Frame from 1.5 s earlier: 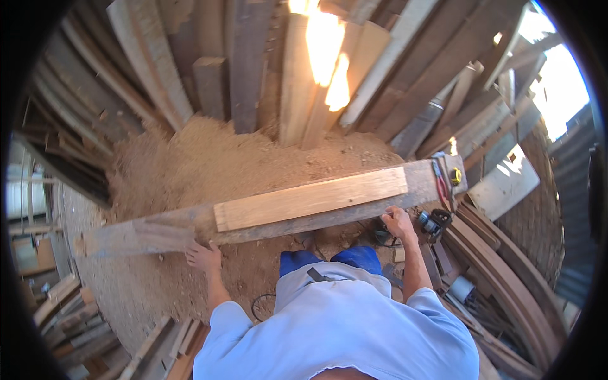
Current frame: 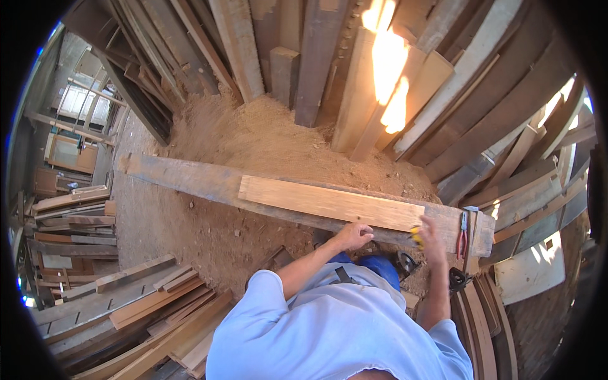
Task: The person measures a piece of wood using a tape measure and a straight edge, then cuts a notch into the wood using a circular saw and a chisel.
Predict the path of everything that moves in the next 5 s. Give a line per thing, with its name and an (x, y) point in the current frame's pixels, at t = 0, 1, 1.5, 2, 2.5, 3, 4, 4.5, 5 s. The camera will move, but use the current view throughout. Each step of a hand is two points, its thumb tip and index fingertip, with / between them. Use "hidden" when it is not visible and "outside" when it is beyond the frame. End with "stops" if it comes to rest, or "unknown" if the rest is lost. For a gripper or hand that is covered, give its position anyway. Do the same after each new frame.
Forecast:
yellow and black tape measure: (417, 235) (418, 222) (427, 227) (423, 229) (425, 227) (418, 218) stops
left hand: (372, 238)/(370, 230) (241, 190)/(241, 193) (234, 189)/(234, 190) (230, 186)/(230, 186) (230, 190)/(231, 192) (247, 190)/(245, 192) (233, 189)/(233, 189) stops
right hand: (421, 230)/(424, 218) (415, 230)/(414, 212) (426, 233)/(425, 215) (423, 232)/(423, 215) (421, 231)/(423, 215) (423, 229)/(422, 213) (417, 225)/(416, 207) stops

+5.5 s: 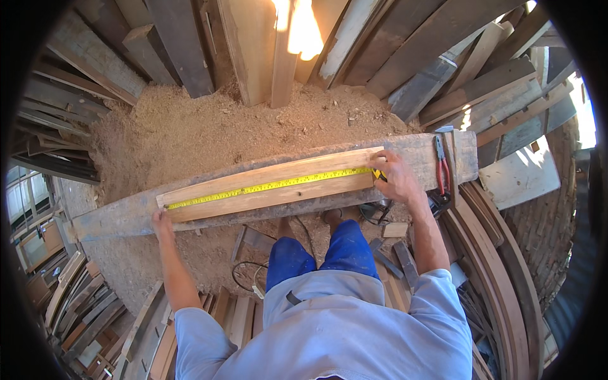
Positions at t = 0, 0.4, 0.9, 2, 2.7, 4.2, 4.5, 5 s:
yellow and black tape measure: (379, 174) (381, 180) (384, 180) (407, 201) (374, 203) (380, 190) (401, 182) (399, 182)
left hand: (164, 209)/(166, 208) (166, 217)/(167, 216) (168, 215)/(167, 214) (253, 218)/(265, 183) (269, 187)/(262, 173) (184, 204)/(184, 207) (177, 205)/(175, 205) (175, 207)/(173, 205)
right hand: (381, 181)/(370, 164) (382, 190)/(369, 171) (386, 190)/(375, 169) (397, 204)/(396, 187) (376, 202)/(373, 186) (380, 189)/(378, 173) (398, 189)/(392, 170) (397, 190)/(391, 171)

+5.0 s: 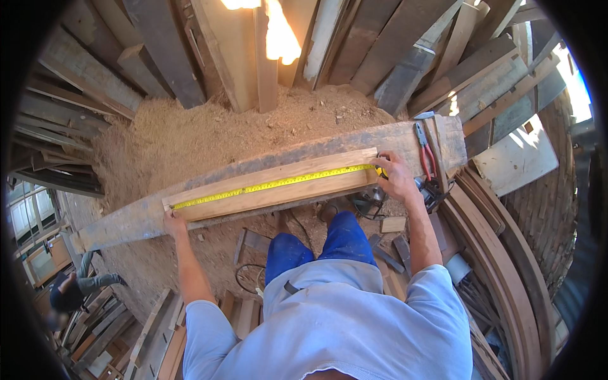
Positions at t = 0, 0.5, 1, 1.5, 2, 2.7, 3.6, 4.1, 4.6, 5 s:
yellow and black tape measure: (381, 171) (369, 182) (400, 167) (403, 154) stops
narrow light wooden boards: (273, 184) (273, 184) (263, 184) (262, 181) (208, 141) (115, 88) (108, 82) stops
stack of wide two-tone wooden boards: (229, 41) (229, 41) (229, 41) (229, 41) (229, 41) (229, 41) (229, 41) (223, 35) (209, 53) (186, 35)
left hand: (175, 211)/(173, 210) (170, 214)/(167, 213) (275, 209)/(256, 174) (275, 204)/(266, 163) (214, 173)/(188, 130) (150, 122)/(124, 124) (209, 31)/(190, 16) (200, 18)/(193, 15) (178, 70)/(172, 63) (98, 67)/(90, 45)
right hand: (382, 179)/(374, 161) (370, 188)/(360, 173) (398, 163)/(401, 145) (401, 152)/(415, 139) (394, 172)/(401, 172) (308, 189)/(325, 177) (298, 192)/(319, 184) (291, 190)/(312, 185) (270, 140)/(286, 124) (181, 76)/(199, 49)

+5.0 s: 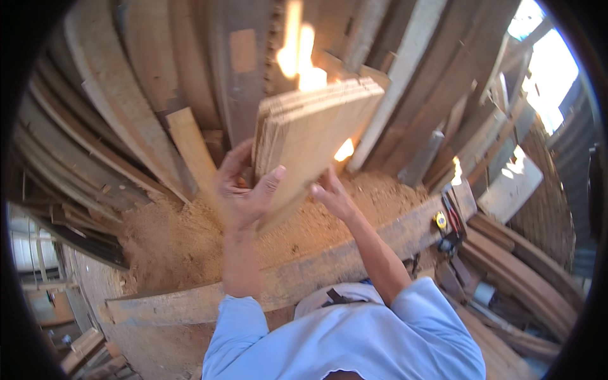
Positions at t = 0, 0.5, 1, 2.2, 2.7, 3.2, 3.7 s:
stack of wide two-tone wooden boards: (304, 147) (345, 195) (348, 251) (334, 283) (331, 268) (338, 266) (348, 263)
left hand: (281, 170)/(257, 139) (318, 240)/(329, 190) (352, 265)/(362, 236) (281, 327)/(288, 324) (276, 306)/(279, 306) (283, 304)/(291, 305) (359, 280)/(327, 259)
right hand: (312, 185)/(312, 160) (358, 214)/(332, 210) (379, 249)/(351, 243) (400, 261)/(390, 261) (392, 260)/(384, 259) (395, 259)/(390, 263) (423, 227)/(432, 212)

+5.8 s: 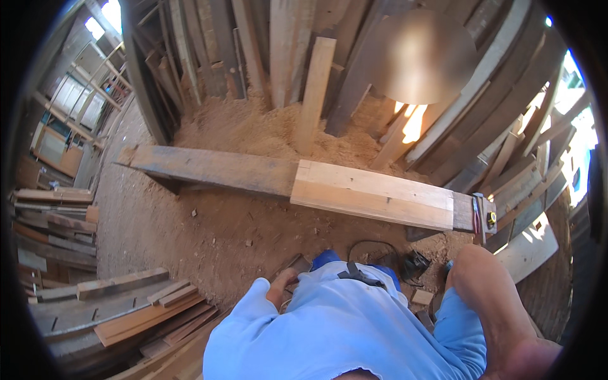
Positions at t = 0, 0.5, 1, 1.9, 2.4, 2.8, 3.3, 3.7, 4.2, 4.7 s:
brown wooden T-shaped straight edge: (297, 263) (297, 263) (297, 263) (297, 263) (297, 263) (301, 270) (292, 287) (235, 259) (349, 182) (422, 206)
left hand: (300, 279)/(294, 278) (322, 272)/(315, 274) (345, 280)/(337, 277) (325, 283)/(318, 284) (293, 285)/(279, 280) (282, 279)/(277, 277) (288, 316)/(286, 316) (245, 290)/(246, 293) (335, 246)/(331, 232) (382, 256)/(396, 236)

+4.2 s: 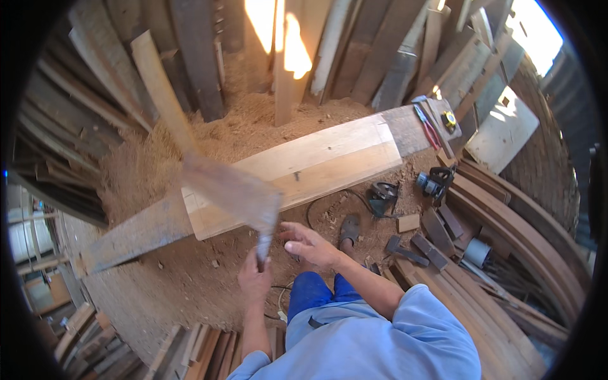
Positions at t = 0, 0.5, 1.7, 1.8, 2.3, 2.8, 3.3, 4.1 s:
brown wooden T-shaped straight edge: (233, 192) (346, 155) (349, 137) stops
left hand: (268, 260)/(256, 248) (331, 237)/(334, 208) (333, 210)/(348, 189) stops
right hand: (288, 243)/(281, 227) (359, 205)/(351, 202) (362, 182)/(353, 181) stops

